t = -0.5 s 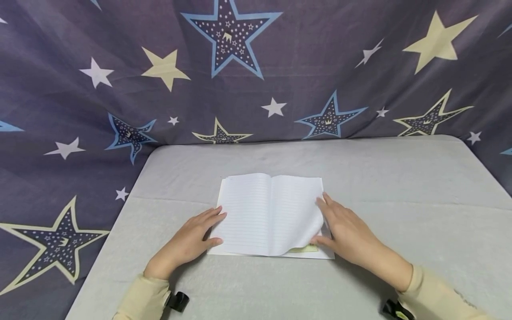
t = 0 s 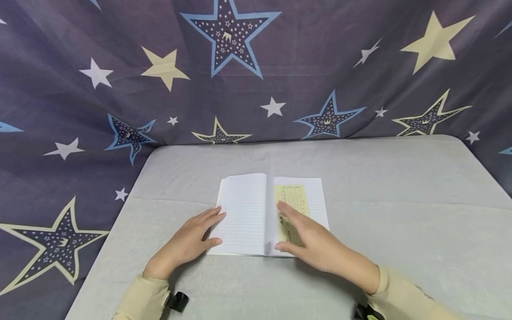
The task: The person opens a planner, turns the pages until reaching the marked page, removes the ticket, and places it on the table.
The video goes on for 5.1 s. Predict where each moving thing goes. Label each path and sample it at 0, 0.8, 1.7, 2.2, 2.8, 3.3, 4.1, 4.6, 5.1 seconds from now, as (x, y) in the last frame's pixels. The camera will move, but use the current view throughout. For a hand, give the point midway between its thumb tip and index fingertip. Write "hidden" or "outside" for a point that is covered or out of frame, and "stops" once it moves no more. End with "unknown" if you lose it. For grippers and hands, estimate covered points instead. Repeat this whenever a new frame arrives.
yellow paper ticket: (294, 210) (294, 210) (294, 210) (295, 217) (297, 214) (345, 193) (353, 192) stops
left hand: (218, 226) (207, 219) (220, 228) stops
right hand: (273, 223) (257, 259) (286, 199) (289, 189) (295, 184) (338, 164) (348, 169) (329, 206) (316, 234)

